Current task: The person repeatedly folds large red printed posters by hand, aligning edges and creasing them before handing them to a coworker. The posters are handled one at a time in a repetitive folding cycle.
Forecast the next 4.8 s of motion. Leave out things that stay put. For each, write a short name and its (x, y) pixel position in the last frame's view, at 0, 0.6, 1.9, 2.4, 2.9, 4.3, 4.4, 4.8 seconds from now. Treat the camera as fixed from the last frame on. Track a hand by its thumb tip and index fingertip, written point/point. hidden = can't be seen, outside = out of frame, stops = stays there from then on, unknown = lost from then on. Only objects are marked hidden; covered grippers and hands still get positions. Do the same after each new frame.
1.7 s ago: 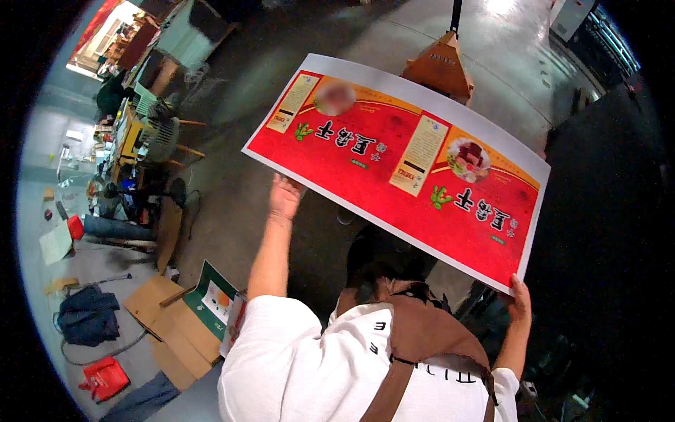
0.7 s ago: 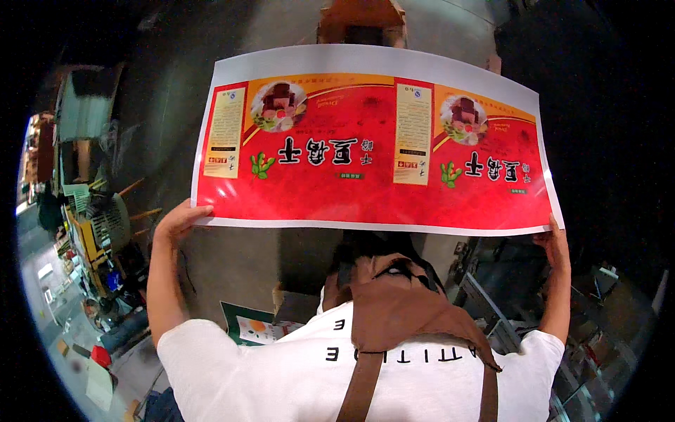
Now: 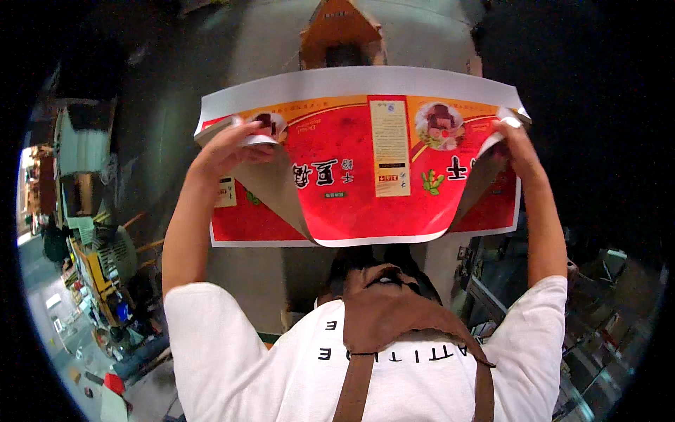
bundle of red printed posters: (369, 158) (403, 235) (520, 358) (566, 291) (589, 268) hidden hidden hidden
left hand: (253, 124)/(261, 129) (93, 192)/(94, 185) (565, 338)/(558, 335) (597, 278)/(591, 276) (624, 246)/(623, 234) (418, 257)/(427, 231) stops
right hand: (502, 125)/(497, 129) (607, 228)/(604, 227) (566, 332)/(563, 328) (584, 300)/(578, 302) (591, 296)/(587, 295) (492, 229)/(493, 229) stops

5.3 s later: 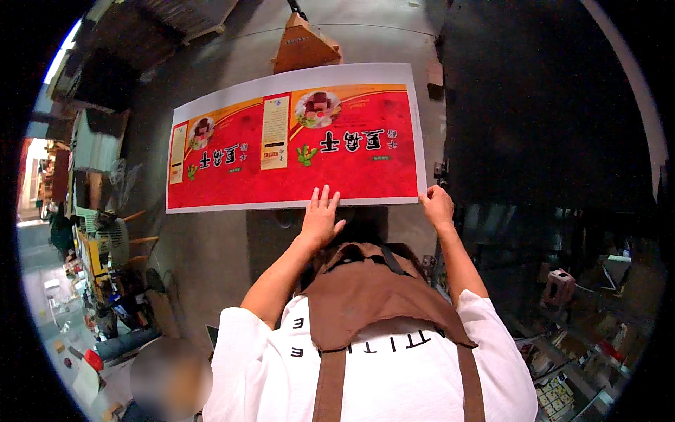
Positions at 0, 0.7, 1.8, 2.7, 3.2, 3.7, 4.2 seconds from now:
bundle of red printed posters: (283, 139) (263, 149) (218, 132) (239, 153) (259, 155) (265, 155) (304, 236)
left hand: (343, 221)/(337, 194) (214, 207)/(224, 196) (161, 195)/(168, 198) (126, 162)/(132, 154) (162, 183)/(168, 176) (160, 162)/(165, 155) (200, 97)/(212, 96)
right hand: (421, 193)/(429, 194) (428, 182)/(424, 183) (391, 152)/(404, 166) (466, 150)/(455, 143) (433, 211)/(428, 208) (430, 215)/(425, 212) (456, 269)/(451, 256)

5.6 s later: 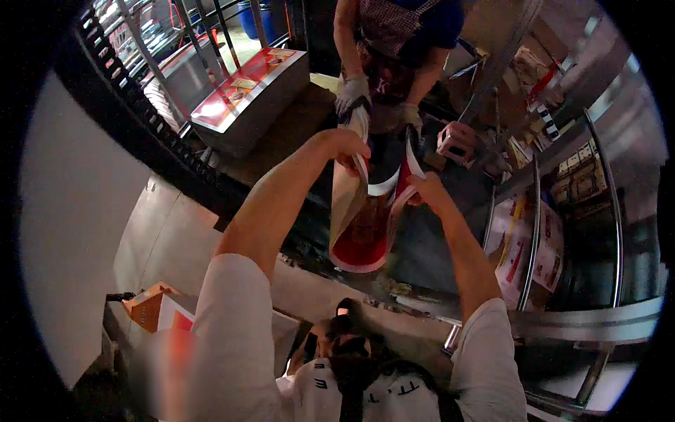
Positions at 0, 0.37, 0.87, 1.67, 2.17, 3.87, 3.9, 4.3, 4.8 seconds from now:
bundle of red printed posters: (364, 227) (373, 194) (323, 107) hidden hidden hidden hidden hidden hidden
bundle of red printed posters: (177, 322) (177, 322) (177, 322) (177, 322) (186, 410) outside outside outside outside
left hand: (370, 165)/(367, 172) (350, 121)/(347, 132) (327, 334)/(327, 316) (263, 402)/(240, 393) (252, 399)/(259, 392) outside outside outside outside
right hand: (409, 184)/(412, 193) (430, 161)/(429, 169) (359, 270)/(357, 270) (265, 333)/(269, 328) (238, 340)/(244, 339) (168, 354)/(177, 353) (167, 354)/(176, 353) (189, 330)/(190, 327) (282, 341)/(279, 341)

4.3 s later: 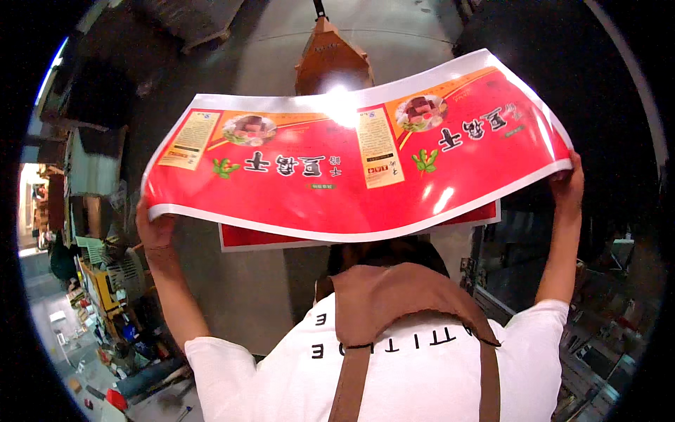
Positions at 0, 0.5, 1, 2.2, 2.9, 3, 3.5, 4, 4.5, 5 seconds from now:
bundle of red printed posters: (353, 158) (352, 205) (350, 197) (359, 214) (390, 344) (407, 357) (484, 353) (567, 289) (584, 261) (620, 208)
left hand: (142, 194)/(154, 181) (173, 242)/(185, 231) (178, 217)/(188, 198) (183, 218)/(192, 205) (334, 386)/(330, 353) (381, 387)/(370, 360) (524, 335)/(522, 313) (590, 261)/(587, 256) (616, 212)/(613, 206) (431, 254)/(445, 242)
right hand: (571, 148)/(561, 143) (544, 232)/(538, 228) (544, 219)/(536, 212) (535, 237)/(528, 227) (475, 395)/(461, 386) (474, 388)/(461, 381) (538, 333)/(531, 331) (584, 292)/(579, 292) (589, 291)/(584, 291) (490, 249)/(484, 248)

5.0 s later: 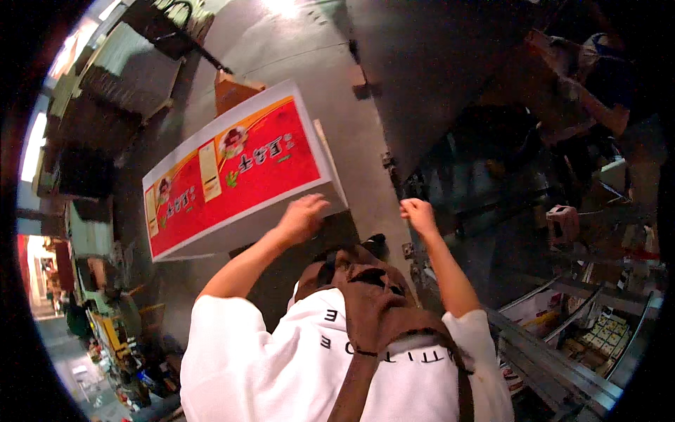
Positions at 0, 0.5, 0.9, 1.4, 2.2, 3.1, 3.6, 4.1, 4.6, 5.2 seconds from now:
bundle of red printed posters: (219, 174) (219, 174) (219, 174) (216, 177) (203, 188) (173, 183) (184, 186) (187, 192) (189, 207) (181, 208)
left hand: (321, 222)/(329, 204) (264, 228)/(257, 205) (267, 232)/(257, 208) (274, 220)/(280, 219) (147, 261)/(154, 256) (142, 241)/(149, 247) (149, 216)/(154, 225) (112, 239)/(117, 235) (138, 263)/(141, 260) (128, 231)/(132, 230)
right hand: (407, 200)/(403, 203) (337, 178)/(342, 177) (339, 179)/(345, 178) (325, 166)/(331, 173) (337, 157)/(341, 165) (288, 144)/(304, 152) (261, 132)/(269, 142) (307, 103)/(301, 104) (357, 179)/(351, 177) (347, 174)/(341, 174)

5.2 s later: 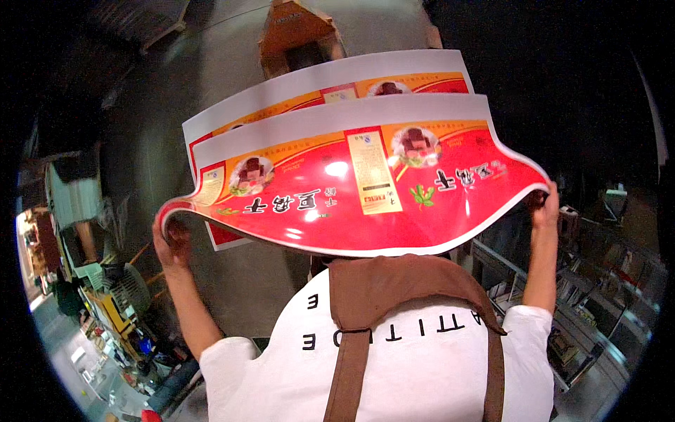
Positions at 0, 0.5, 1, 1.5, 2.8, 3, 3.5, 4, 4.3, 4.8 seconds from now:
bundle of red printed posters: (348, 179) (419, 235) (499, 313) (547, 270) (622, 167) hidden hidden hidden hidden hidden
bundle of red printed posters: (327, 97) (327, 97) (327, 97) (327, 97) (327, 97) (327, 97) (327, 97) (327, 97) (327, 97) (337, 155)
left hand: (158, 214)/(167, 211) (299, 287)/(282, 248) (517, 347)/(504, 333) (573, 255)/(566, 246) (439, 218)/(446, 199) (376, 216)/(374, 188) (382, 221)/(375, 191) (384, 223)/(372, 191) (385, 220)/(373, 192) (308, 214)/(319, 191)
right hand: (549, 180)/(541, 176) (528, 298)/(523, 289) (536, 302)/(529, 289) (570, 255)/(564, 253) (503, 213)/(498, 208) (476, 198)/(473, 192) (459, 174)/(459, 171) (458, 175)/(460, 173) (459, 169)/(461, 171) (477, 164)/(469, 162)

